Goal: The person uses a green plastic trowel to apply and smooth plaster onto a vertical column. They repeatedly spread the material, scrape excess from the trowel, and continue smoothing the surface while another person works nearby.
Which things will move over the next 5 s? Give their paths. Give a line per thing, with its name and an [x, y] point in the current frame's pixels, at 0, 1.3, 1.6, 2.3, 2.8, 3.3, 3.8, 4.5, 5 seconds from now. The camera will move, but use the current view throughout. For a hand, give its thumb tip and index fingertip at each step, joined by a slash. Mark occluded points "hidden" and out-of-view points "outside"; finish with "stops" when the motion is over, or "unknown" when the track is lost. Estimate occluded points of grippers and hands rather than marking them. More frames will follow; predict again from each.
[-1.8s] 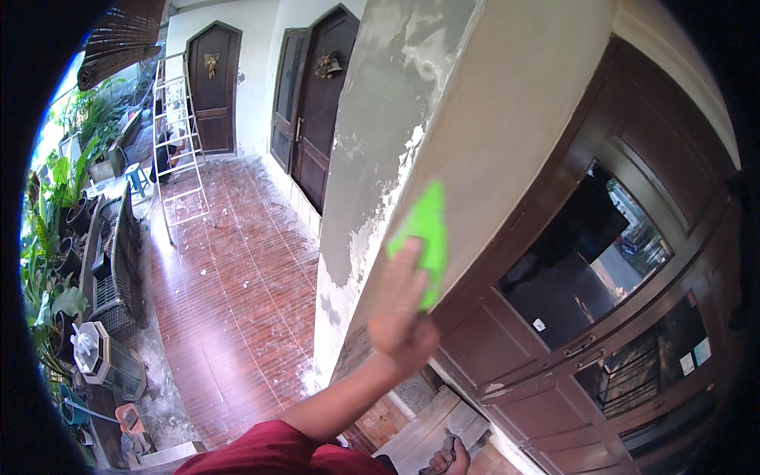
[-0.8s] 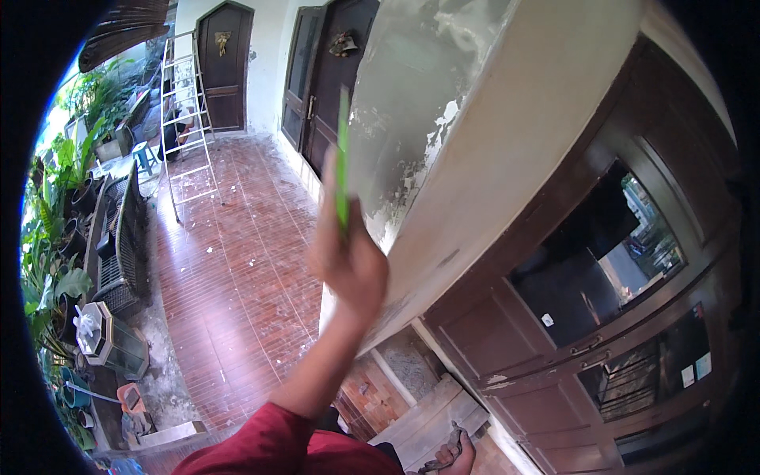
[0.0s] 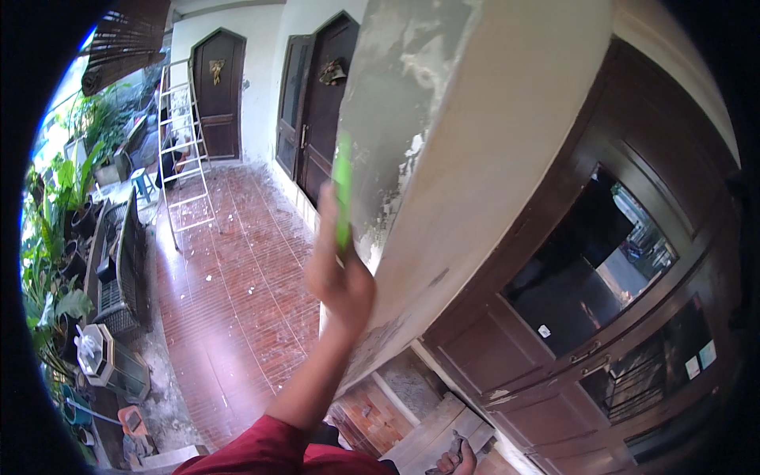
green plastic trowel: [343, 190] [363, 61] [465, 114] [431, 95] [405, 287] [458, 353] [485, 371] [481, 370] [425, 344]
small plaster-covered metal trowel: [451, 456] [430, 433] [426, 434] [402, 415] [418, 402] [419, 409] [419, 418] [421, 418] [374, 388]
left hand: [345, 239]/[340, 200] [364, 105]/[355, 65] [473, 186]/[494, 120] [444, 154]/[459, 92] [381, 304]/[390, 283] [426, 362]/[429, 353] [344, 217]/[347, 211] [348, 156]/[356, 159] [294, 218]/[311, 233]
right hand: [465, 440]/[454, 433] [437, 426]/[426, 422] [435, 426]/[425, 419] [413, 398]/[407, 398] [422, 389]/[413, 382] [429, 387]/[436, 375] [458, 398]/[471, 397] [456, 397]/[470, 396] [402, 380]/[425, 368]

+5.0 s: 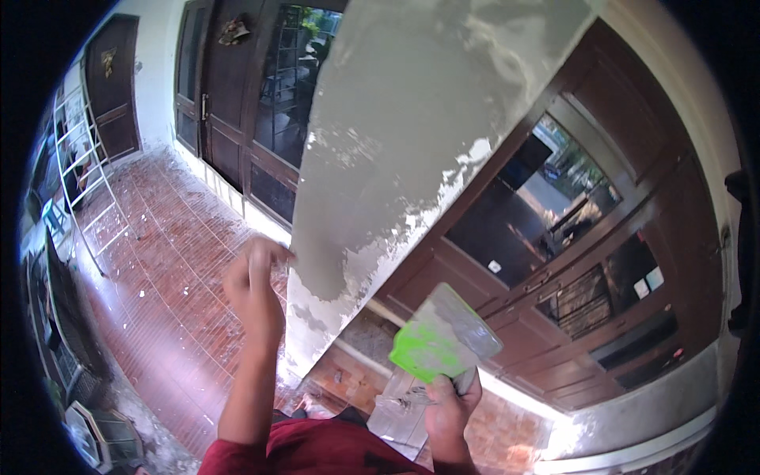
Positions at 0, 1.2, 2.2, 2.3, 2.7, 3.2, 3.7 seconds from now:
green plastic trowel: [444, 337] [305, 170] [288, 131] [263, 126] [258, 168] [250, 190] [325, 140]
small plaster-covered metal trowel: [411, 397] [391, 376] [411, 386] [408, 386] [402, 378] [409, 382] [428, 382]
left hand: [266, 248]/[289, 257] [285, 191]/[292, 169] [256, 138]/[276, 137] [240, 142]/[258, 133] [247, 193]/[232, 162] [252, 237]/[231, 185] [346, 206]/[320, 136]
right hand: [437, 380]/[451, 360] [385, 378]/[384, 363] [411, 376]/[417, 361] [409, 373]/[414, 360] [400, 371]/[400, 363] [408, 371]/[410, 362] [428, 365]/[426, 357]

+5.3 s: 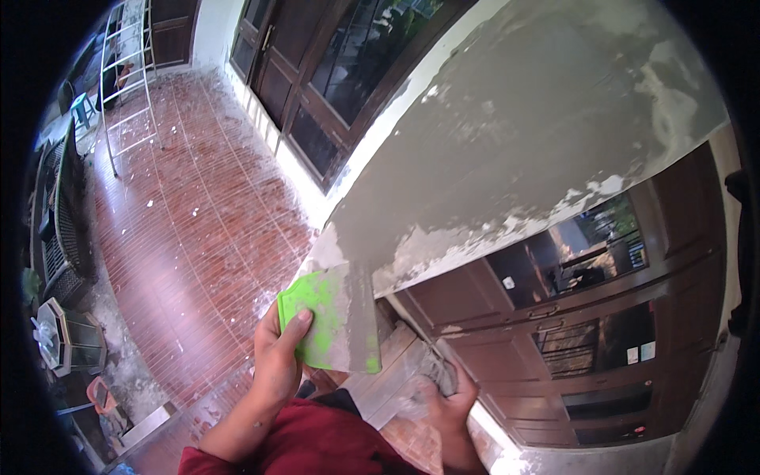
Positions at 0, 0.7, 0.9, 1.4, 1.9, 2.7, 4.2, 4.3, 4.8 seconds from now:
green plastic trowel: [332, 318] [323, 339] [325, 349] [314, 337] [303, 344] [306, 363] [324, 173] [345, 157] [391, 102]
small plaster-covered metal trowel: [435, 374] [393, 356] [403, 364] [401, 322] [373, 359] [390, 345] [404, 372] [403, 375] [397, 379]
left hand: [306, 312]/[309, 293] [299, 320]/[308, 304] [301, 326]/[312, 309] [291, 315]/[298, 299] [278, 317]/[289, 305] [281, 342]/[294, 324] [314, 216]/[313, 197] [336, 198]/[339, 182] [372, 151]/[388, 139]
right hand: [420, 378]/[433, 354] [396, 381]/[382, 335] [411, 382]/[399, 350] [389, 341]/[396, 319] [369, 378]/[371, 352] [394, 359]/[400, 344] [392, 369]/[390, 376] [389, 369]/[388, 377] [393, 364]/[390, 372]

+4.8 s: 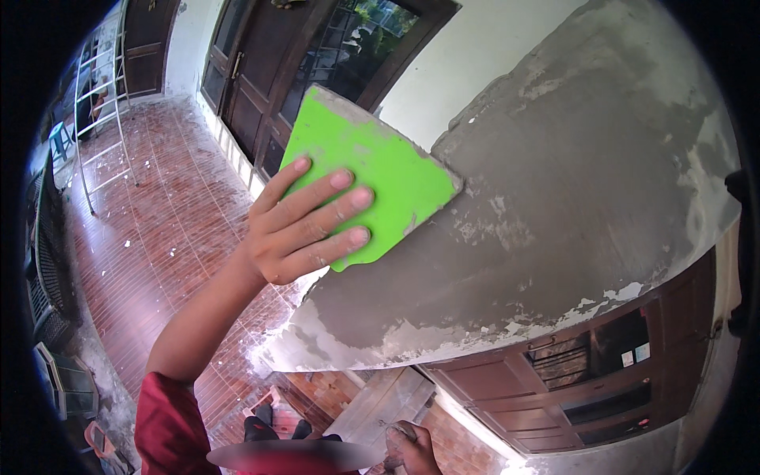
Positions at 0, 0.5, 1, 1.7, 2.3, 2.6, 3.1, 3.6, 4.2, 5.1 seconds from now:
green plastic trowel: [366, 176] [351, 221] [256, 259] [405, 165] [315, 182] [330, 176] [347, 288] [457, 246] [388, 291] [427, 166]
small plaster-covered metal trowel: [395, 439] [393, 426] [387, 419] [385, 432] [386, 432] [383, 430] [388, 427] [389, 436] [386, 441] [385, 441]
left hand: [347, 238]/[365, 229] [320, 275]/[344, 277] [220, 301]/[213, 262] [361, 240]/[394, 235] [307, 234]/[319, 221] [300, 229]/[285, 192] [304, 343]/[275, 313] [415, 315]/[452, 312] [362, 332]/[392, 334] [369, 256]/[398, 222]
right hand: [390, 425]/[388, 433] [385, 419]/[379, 418] [379, 411]/[372, 407] [375, 421]/[377, 431] [374, 423]/[373, 431] [373, 420]/[374, 429] [381, 417]/[376, 421] [381, 426]/[377, 432] [375, 431]/[377, 441] [377, 428]/[372, 431]

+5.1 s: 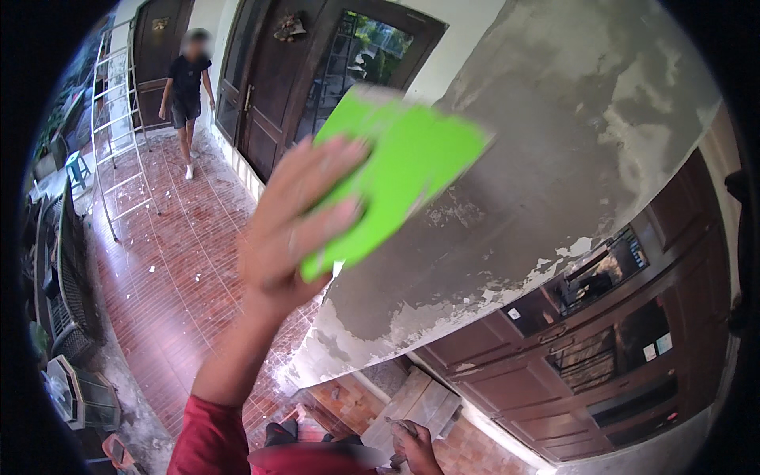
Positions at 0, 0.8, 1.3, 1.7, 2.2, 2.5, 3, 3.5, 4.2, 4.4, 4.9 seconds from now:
green plastic trowel: [389, 172] [392, 248] [366, 78] [366, 120] [360, 194] [333, 223] [404, 239] [418, 227] [420, 229] [386, 277] [336, 201]
left hand: [361, 237]/[369, 206] [363, 299]/[380, 273] [336, 113]/[333, 88] [347, 138]/[352, 120] [309, 210]/[335, 200] [312, 261]/[316, 242] [385, 287]/[405, 272] [394, 283]/[409, 263] [401, 278]/[422, 260] [372, 312]/[391, 297] [323, 261]/[326, 219]

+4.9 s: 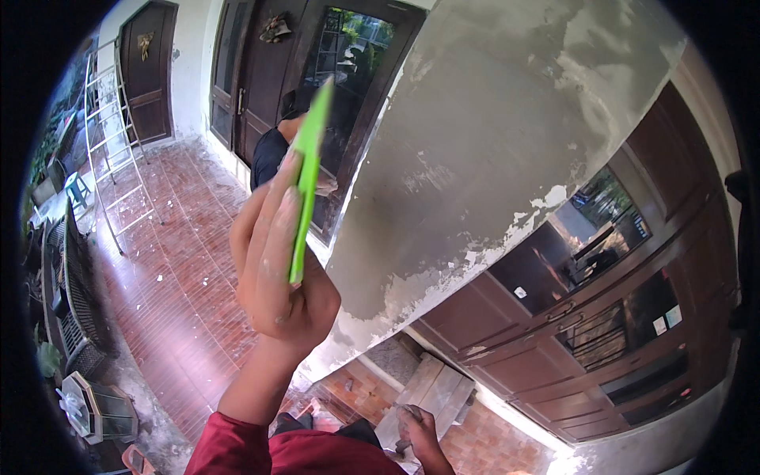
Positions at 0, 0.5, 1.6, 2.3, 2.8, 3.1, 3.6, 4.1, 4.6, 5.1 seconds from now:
green plastic trowel: [309, 172] [399, 156] [277, 316] [426, 187] [488, 306] [365, 184] [511, 304] [391, 216] [472, 320] [515, 172]
small plaster-covered metal trowel: [407, 419] [422, 420] [412, 425] [436, 414] [444, 415] [444, 412] [436, 424] [428, 435] [423, 433] [419, 431]
left hand: [304, 232]/[298, 187] [372, 205]/[409, 170] [278, 343]/[265, 345] [421, 250]/[436, 180] [460, 348]/[499, 319] [371, 237]/[368, 187] [518, 358]/[535, 322] [417, 269]/[419, 226] [484, 368]/[498, 338] [532, 241]/[563, 176]
right hand: [400, 412]/[399, 416] [413, 411]/[415, 418] [403, 419]/[397, 417] [428, 406]/[423, 407] [432, 407]/[436, 414] [433, 407]/[432, 412] [428, 426]/[423, 422] [417, 425]/[412, 421] [413, 420]/[412, 425] [409, 419]/[407, 423]

